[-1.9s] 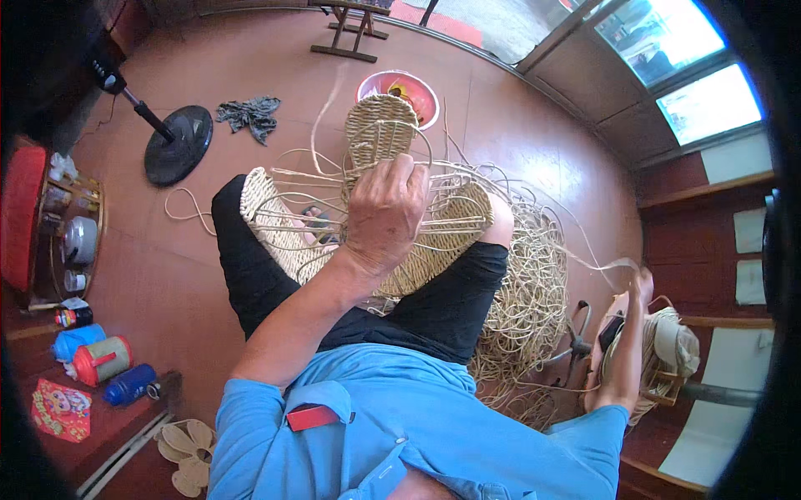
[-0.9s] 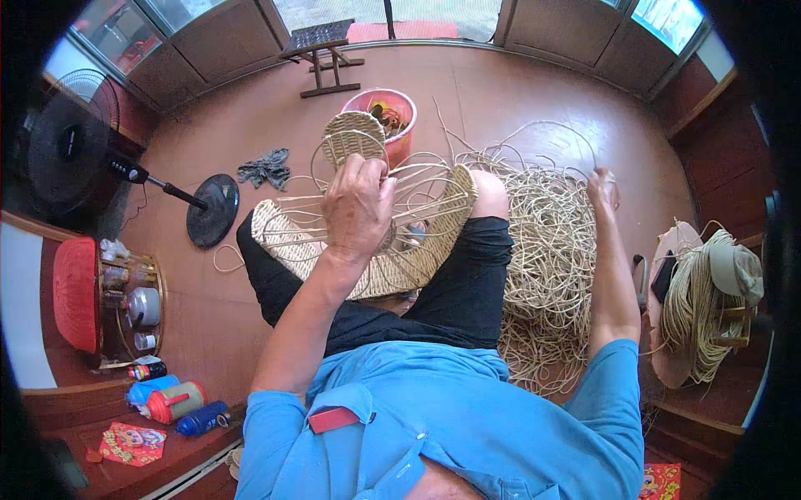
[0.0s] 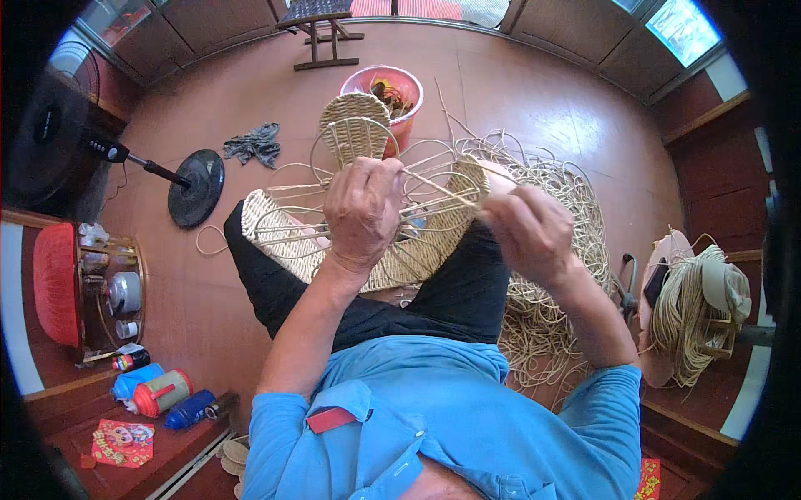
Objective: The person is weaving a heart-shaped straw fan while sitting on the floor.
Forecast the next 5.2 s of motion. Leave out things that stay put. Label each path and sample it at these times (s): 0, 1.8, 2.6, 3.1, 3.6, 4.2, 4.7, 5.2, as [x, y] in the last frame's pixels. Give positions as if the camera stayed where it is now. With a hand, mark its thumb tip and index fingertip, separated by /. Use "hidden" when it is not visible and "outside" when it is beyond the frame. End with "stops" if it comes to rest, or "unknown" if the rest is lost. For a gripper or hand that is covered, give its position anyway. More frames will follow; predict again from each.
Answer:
long straw weaving cord: [441, 187] [570, 199] [431, 186] [464, 176] [440, 183] [419, 172] [419, 158] [429, 163]
left hand: [398, 175]/[396, 168] [397, 168]/[393, 160] [378, 163]/[374, 157] [388, 165]/[382, 159] [377, 163]/[369, 158] [374, 156]/[366, 154] [372, 149]/[366, 120] [367, 170]/[373, 110]
right hand: [485, 208]/[493, 201] [675, 237]/[673, 234] [461, 150]/[453, 144] [658, 235]/[655, 236] [658, 187]/[661, 177] [394, 197]/[391, 156] [374, 191]/[374, 160] [376, 184]/[372, 166]

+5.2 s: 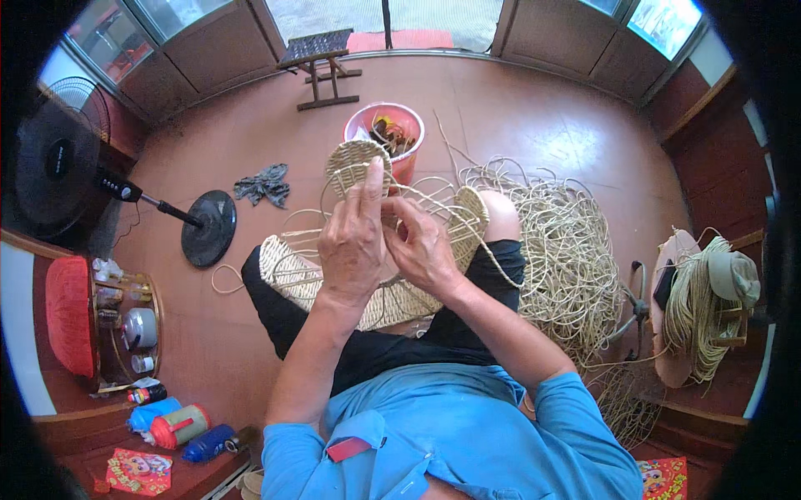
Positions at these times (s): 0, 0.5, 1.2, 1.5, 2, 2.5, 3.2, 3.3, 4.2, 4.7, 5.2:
long straw weaving cord: [432, 200] [425, 200] [408, 202] [334, 217] [340, 168] [357, 115] [339, 190] [339, 191] [259, 239] [312, 216] [212, 253]
left hand: [374, 211]/[375, 155] [373, 212]/[376, 198] [365, 219]/[355, 211] [290, 221]/[285, 210] [286, 134]/[288, 122] [355, 131]/[346, 110] [336, 193]/[336, 180] [337, 198]/[335, 195] [167, 278]/[165, 290] [294, 225]/[289, 207] [118, 287]/[118, 294]
right hand: [384, 224]/[378, 206] [387, 230]/[382, 206] [383, 234]/[382, 202] [389, 235]/[382, 203] [374, 257]/[365, 210] [377, 254]/[368, 202] [375, 252]/[361, 209] [376, 248]/[362, 207] [330, 227]/[338, 222] [332, 226]/[343, 228] [320, 231]/[333, 234]

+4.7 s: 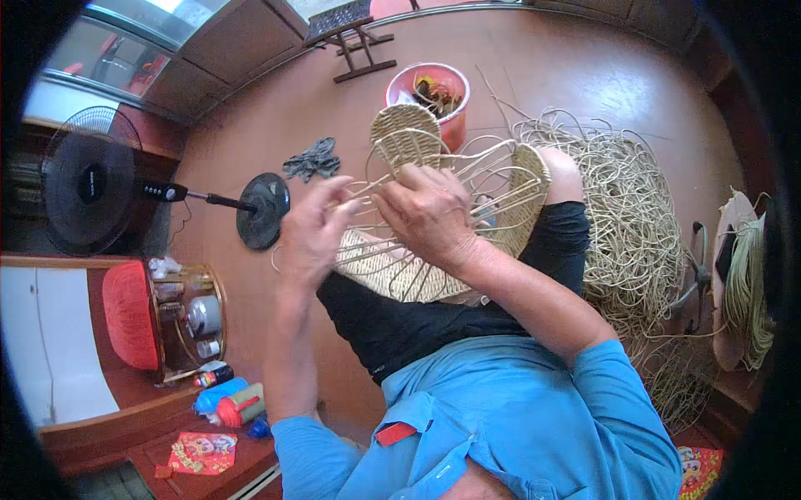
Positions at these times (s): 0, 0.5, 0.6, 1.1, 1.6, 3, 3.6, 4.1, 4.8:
long straw weaving cord: [363, 191] [270, 236] [268, 233] [359, 191] [304, 233] [360, 201] [375, 161] [353, 209] [323, 275]
left hand: [345, 202]/[338, 184] [177, 284]/[178, 291] [183, 275]/[182, 278] [334, 205]/[336, 201] [230, 243]/[223, 232] [337, 223]/[341, 215] [378, 174]/[371, 175] [312, 247]/[332, 259] [232, 318]/[230, 312]

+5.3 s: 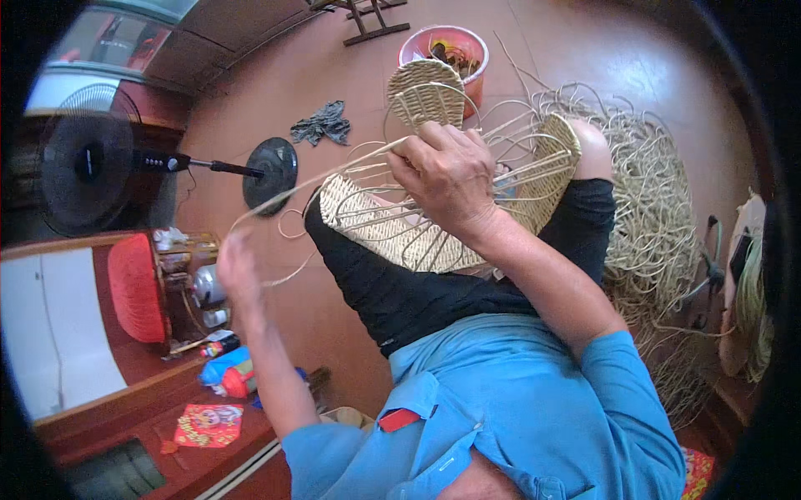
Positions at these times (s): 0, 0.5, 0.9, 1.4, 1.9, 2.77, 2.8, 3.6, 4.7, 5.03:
long straw weaving cord: [300, 187] [307, 266] [365, 153] [387, 145] [384, 146] [472, 108] [469, 104] [402, 74] [488, 113] [503, 87]
left hand: [234, 248]/[242, 241] [226, 342]/[227, 342] [371, 163]/[374, 156] [381, 147]/[381, 120] [375, 167]/[360, 119] [413, 163]/[416, 144] [414, 162]/[418, 143] [427, 150]/[423, 141] [422, 151]/[420, 138] [451, 154]/[459, 128]
right hand: [389, 160]/[407, 162] [387, 163]/[405, 167] [390, 160]/[411, 164] [394, 160]/[408, 147] [389, 154]/[396, 141] [532, 77]/[518, 100] [526, 70]/[512, 93] [448, 130]/[410, 74] [525, 115]/[518, 90] [554, 72]/[544, 61]

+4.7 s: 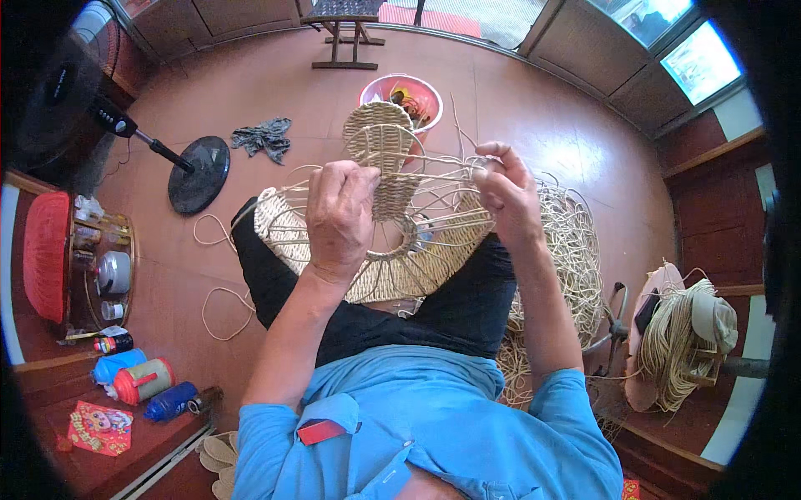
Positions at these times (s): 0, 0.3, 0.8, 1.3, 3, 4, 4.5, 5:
long straw weaving cord: [438, 165] [459, 146] [371, 132] [404, 143] [572, 206] [510, 181] [470, 176] [441, 174]
left hand: [372, 183]/[375, 171] [396, 192]/[411, 171] [408, 198]/[412, 167] [424, 187]/[415, 175] [433, 181]/[427, 172] [417, 186]/[409, 179] stops
right hand: [471, 173]/[470, 151] [507, 144]/[501, 133] [369, 87]/[369, 71] [426, 158]/[419, 130] [666, 248]/[668, 251] [601, 203]/[598, 203] [596, 176]/[599, 159] [466, 195]/[462, 187]

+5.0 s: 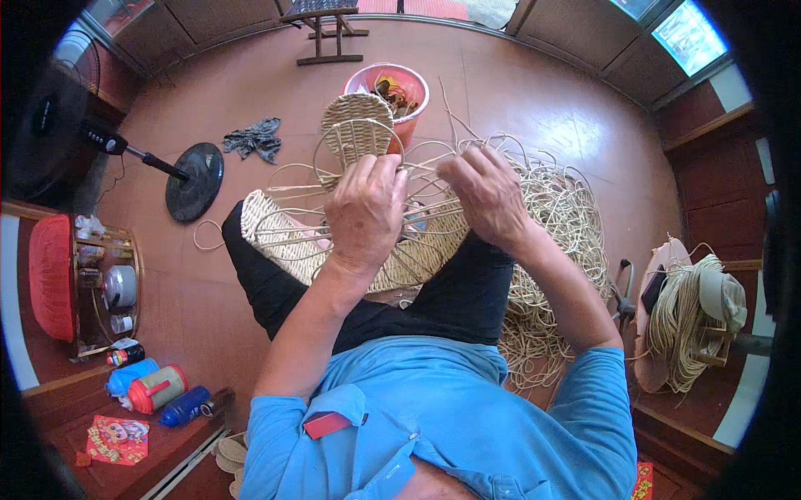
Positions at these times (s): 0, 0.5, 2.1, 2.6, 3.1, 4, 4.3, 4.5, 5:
long straw weaving cord: [425, 160] [433, 167] [502, 157] [461, 197] [428, 185] [445, 192] [429, 173] [426, 165] [426, 157]
left hand: [404, 174]/[397, 164] [394, 165]/[391, 159] [416, 166]/[414, 161] [397, 158]/[390, 155] [378, 161]/[371, 158] [385, 157]/[378, 155] [379, 156]/[370, 154] [378, 155]/[369, 153] [376, 145]/[370, 140]
right hand: [453, 180]/[448, 171] [456, 185]/[462, 172] [599, 154]/[597, 155] [618, 223]/[626, 214] [426, 155]/[418, 148] [542, 238]/[538, 215] [412, 213]/[402, 179] [401, 200]/[401, 161] [387, 185]/[387, 150]

